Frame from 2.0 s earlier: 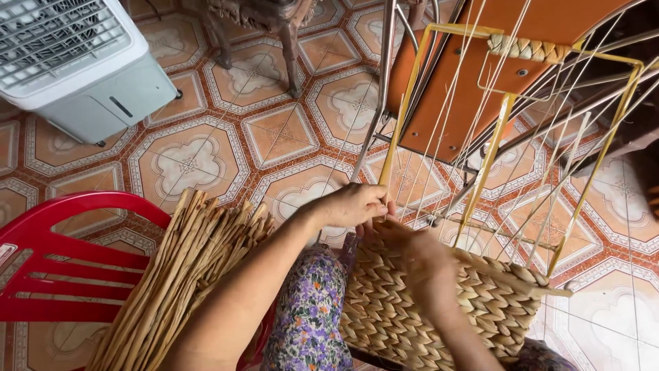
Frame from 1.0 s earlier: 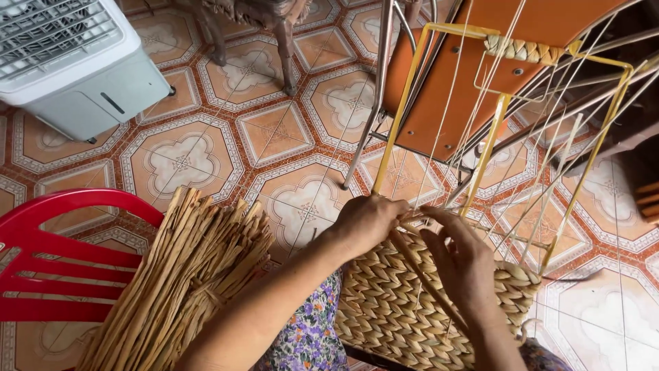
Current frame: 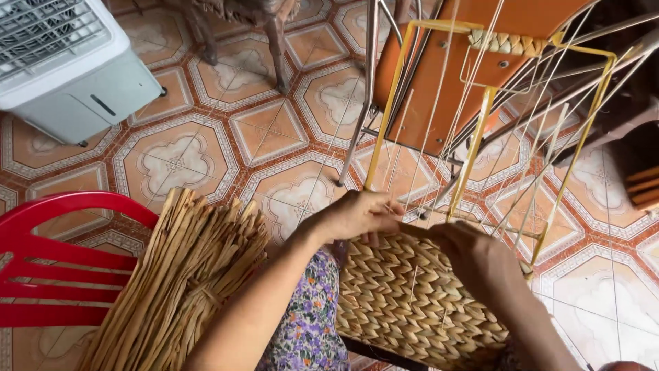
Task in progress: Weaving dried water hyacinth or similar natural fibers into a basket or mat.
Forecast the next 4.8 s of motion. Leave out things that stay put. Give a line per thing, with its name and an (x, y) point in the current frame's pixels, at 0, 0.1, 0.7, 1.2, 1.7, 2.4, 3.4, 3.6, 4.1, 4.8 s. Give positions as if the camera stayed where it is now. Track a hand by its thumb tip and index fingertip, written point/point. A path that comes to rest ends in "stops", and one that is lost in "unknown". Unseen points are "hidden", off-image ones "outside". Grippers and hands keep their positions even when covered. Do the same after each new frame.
dried water hyacinth strand: (422, 232) (421, 220) (481, 262) (510, 219) (437, 241) (443, 227) (454, 223) (496, 264) (468, 268) (445, 274)
left hand: (398, 220)/(398, 213) (404, 229)/(403, 220) (397, 219)/(395, 214) (403, 212)/(402, 211) (409, 216)/(414, 219) (427, 233)/(418, 229) (418, 221)/(412, 222) (412, 222)/(413, 223) (427, 220)/(417, 226) (421, 228)/(420, 212)
right hand: (433, 246)/(430, 240) (436, 223)/(440, 219) (429, 229)/(425, 221) (481, 211)/(474, 210) (447, 248)/(458, 242) (445, 233)/(445, 226) (483, 231)/(455, 231) (469, 255)/(442, 242) (494, 246)/(507, 240) (460, 261)/(475, 257)

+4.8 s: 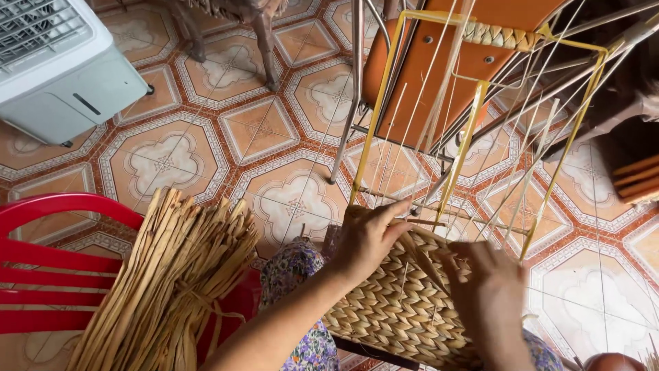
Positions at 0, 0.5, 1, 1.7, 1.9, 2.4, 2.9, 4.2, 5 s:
yellow wire frame with woven panel: (416, 264) (417, 264) (417, 266) (417, 266) (420, 265) (419, 265) (420, 267) (421, 272) (422, 277)
dried water hyacinth strand: (432, 268) (458, 246) (434, 260) (458, 215) (493, 231) (442, 245) (479, 264) (450, 236) (502, 260)
left hand: (408, 223)/(407, 207) (408, 225)/(408, 219) (410, 220)/(397, 227) (407, 226)/(406, 220) (410, 221)/(412, 216) (426, 228)/(431, 226) (430, 223)/(424, 212) (430, 230)/(424, 230) (354, 214)/(360, 217)
right hand: (447, 255)/(462, 251) (434, 273)/(436, 255) (448, 283)/(452, 270) (436, 234)/(435, 223) (438, 218)/(431, 217) (467, 251)/(474, 234) (435, 283)/(440, 268) (488, 235)/(481, 238) (549, 258)/(529, 260)

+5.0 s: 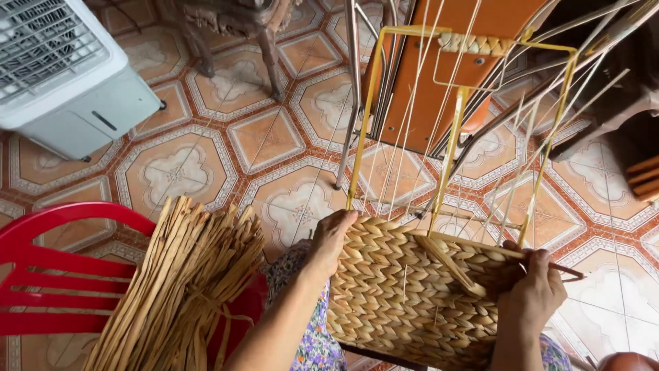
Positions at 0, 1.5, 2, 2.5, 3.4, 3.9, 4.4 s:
long dried water hyacinth strand: hidden (206, 239) (411, 271) (511, 305) (514, 302) stops
left hand: (354, 209)/(361, 212) (210, 231)/(211, 229) (392, 263)/(393, 260) (431, 229)/(423, 231) (414, 222)/(409, 234) (420, 215)/(406, 228) (418, 231)/(416, 237)
right hand: (549, 249)/(528, 252) (547, 283)/(542, 283) (515, 280)/(514, 273) (591, 291)/(586, 274) (439, 226)/(441, 225) (435, 225)/(438, 228) (438, 234)/(437, 231)

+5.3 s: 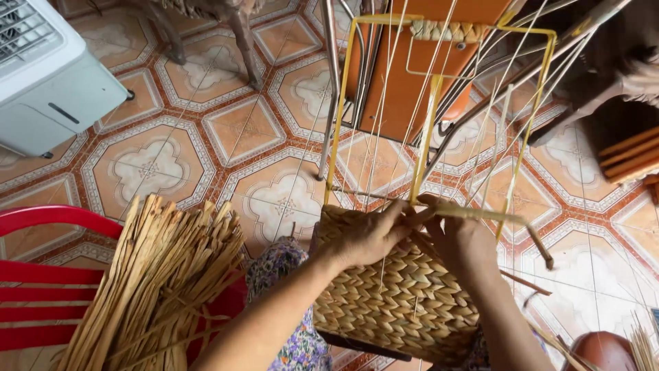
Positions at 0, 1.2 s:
long dried water hyacinth strand: (484, 214) (537, 268)
left hand: (410, 221)/(414, 213) (428, 209)/(428, 210)
right hand: (433, 219)/(433, 207) (456, 259)/(474, 250)

